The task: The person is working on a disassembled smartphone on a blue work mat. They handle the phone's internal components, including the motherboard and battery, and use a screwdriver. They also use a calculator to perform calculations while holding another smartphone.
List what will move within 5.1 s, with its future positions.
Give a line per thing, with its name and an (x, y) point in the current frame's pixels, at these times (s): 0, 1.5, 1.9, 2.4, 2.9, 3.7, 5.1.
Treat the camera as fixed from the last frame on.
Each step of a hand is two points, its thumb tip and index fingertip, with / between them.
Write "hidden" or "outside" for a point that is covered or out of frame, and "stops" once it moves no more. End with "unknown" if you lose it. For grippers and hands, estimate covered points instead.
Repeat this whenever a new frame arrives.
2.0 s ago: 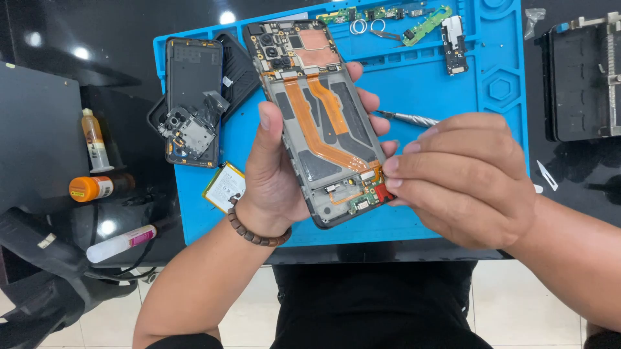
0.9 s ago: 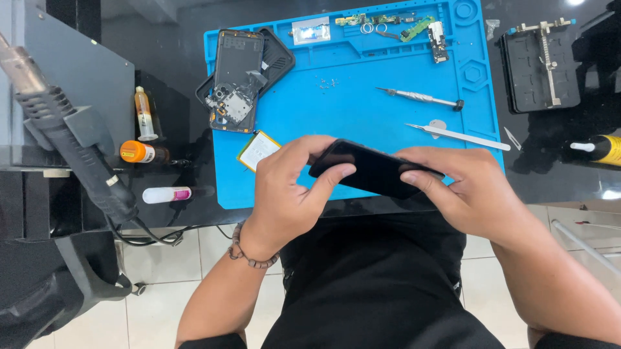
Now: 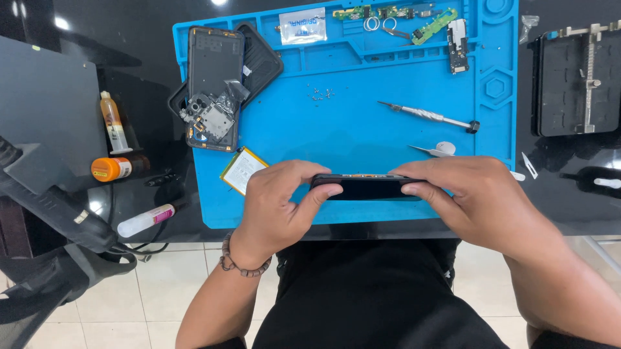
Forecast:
small black and silver speaker module: (457, 46) (457, 46) (457, 46) (457, 46) (457, 46) (459, 43) (438, 190)
silver tweezers: (437, 153) (437, 153) (437, 153) (437, 153) (460, 146) (480, 152) (480, 152)
left hand: (337, 188)/(330, 179) (339, 208)/(326, 157) (339, 207)/(326, 162) (340, 204)/(331, 165) (348, 199)/(343, 165) (346, 206)/(341, 171) (419, 199)/(418, 175)
right hand: (410, 191)/(395, 176) (385, 189)/(384, 180) (376, 211)/(383, 182) (378, 214)/(391, 160) (472, 147)/(466, 150) (454, 56)/(477, 60) (445, 188)/(436, 188)

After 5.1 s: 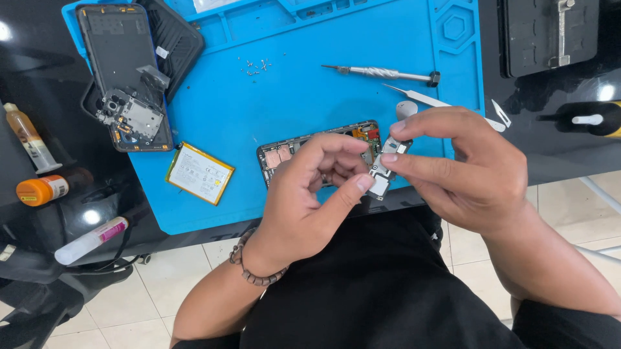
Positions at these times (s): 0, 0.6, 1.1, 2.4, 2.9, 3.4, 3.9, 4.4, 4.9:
small black and silver speaker module: (387, 165) (376, 154) (370, 152) (368, 146) (367, 146) (367, 147) (370, 149) stops
left hand: (368, 177)/(366, 149) (359, 183)/(347, 163) (358, 175)/(350, 162) (358, 169)/(365, 161) (355, 169)/(365, 158) (355, 168)/(358, 160) (356, 171)/(361, 159) (350, 174)/(361, 159) (146, 127)/(92, 97)
right hand: (398, 158)/(387, 161) (379, 163)/(376, 137) (370, 154)/(367, 135) (378, 153)/(373, 129) (376, 153)/(372, 128) (372, 157)/(363, 129) (383, 155)/(368, 141) (383, 167)/(370, 155) (384, 173)/(380, 161)

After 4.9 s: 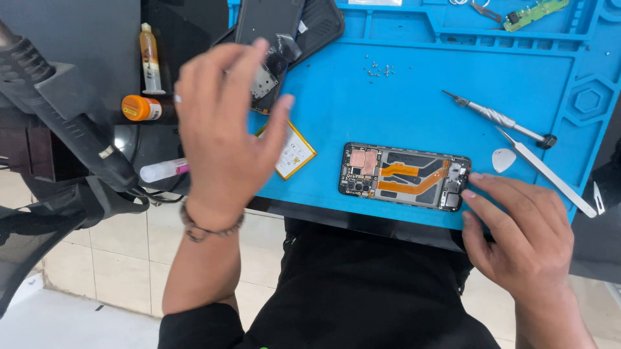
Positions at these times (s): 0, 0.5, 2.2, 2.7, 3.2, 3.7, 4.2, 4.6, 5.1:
left hand: (285, 88)/(263, 45) (328, 107)/(328, 112) (353, 121)/(337, 127) (338, 123)/(327, 121) (420, 201)/(422, 172) (468, 127)/(568, 56) (412, 65)/(521, 53) (412, 78)/(516, 61) (420, 84)/(525, 67)
right hand: (466, 209)/(466, 197) (569, 183)/(586, 170) outside unknown

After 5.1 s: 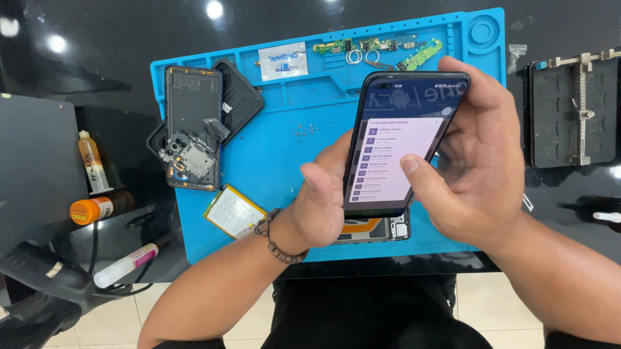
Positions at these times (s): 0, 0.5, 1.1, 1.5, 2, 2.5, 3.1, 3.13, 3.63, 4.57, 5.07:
black smartphone with lit screen: (404, 143) (402, 146) (399, 149) (363, 208) (289, 299) (436, 219) (426, 211) (424, 215) (412, 183) (405, 158) (398, 177)
left hand: (310, 168)/(402, 126) (312, 170)/(402, 127) (307, 167)/(400, 125) (300, 172)/(405, 123) (379, 263)/(365, 93) (274, 301)/(275, 275) (256, 247)/(247, 227) (261, 248)/(248, 230) (282, 322)/(293, 203) (351, 140)/(407, 108) (368, 160)/(402, 137)
right hand: (409, 155)/(447, 70) (415, 148)/(450, 73) (406, 164)/(443, 67) (427, 176)/(443, 64) (379, 208)/(389, 107) (448, 219)/(479, 134) (435, 186)/(450, 139) (434, 188)/(457, 130) (389, 177)/(458, 70) outside outside

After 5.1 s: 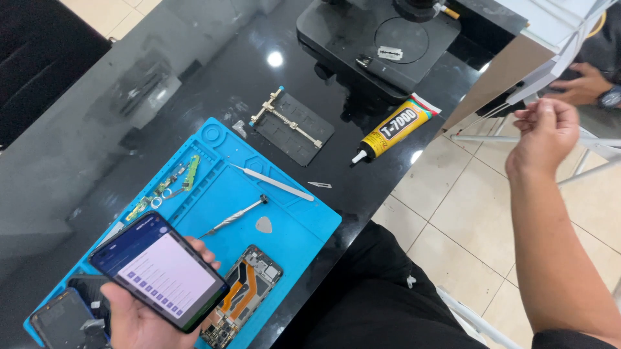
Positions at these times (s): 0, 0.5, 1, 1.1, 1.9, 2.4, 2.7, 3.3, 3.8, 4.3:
black smartphone with lit screen: (160, 270) (162, 263) (155, 267) (153, 266) (146, 265) (147, 266) (147, 268) (150, 268) (147, 267) (142, 266)
left hand: (108, 287)/(179, 237) (109, 281)/(172, 225) (107, 289)/(165, 235) (105, 288)/(162, 234) (96, 291)/(154, 232) (95, 290)/(153, 231) (96, 291)/(156, 233) (101, 289)/(161, 232) (102, 288)/(157, 233) (95, 291)/(151, 233)
right hand: (546, 103)/(544, 104) (428, 171)/(432, 152) (361, 180)/(365, 171) (360, 180)/(364, 172) (360, 179)/(362, 170) (358, 195)/(359, 193) (347, 206)/(350, 202) (341, 205)/(342, 197) (348, 204)/(350, 199) (442, 143)/(439, 136)

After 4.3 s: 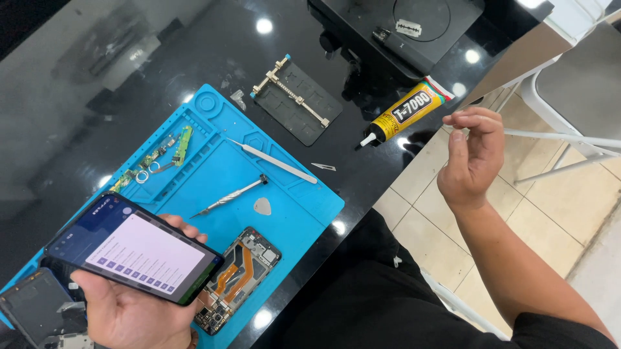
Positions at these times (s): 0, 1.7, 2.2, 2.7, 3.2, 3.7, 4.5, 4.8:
black smartphone with lit screen: (134, 248) (132, 263) (135, 264) (134, 257) (143, 258) (148, 258) stops
left hand: (81, 276)/(143, 210) (76, 286)/(140, 222) (79, 286)/(141, 221) (81, 278)/(145, 215) (89, 282)/(150, 212) (91, 287)/(150, 215) (94, 285)/(154, 218) (92, 280)/(164, 220)

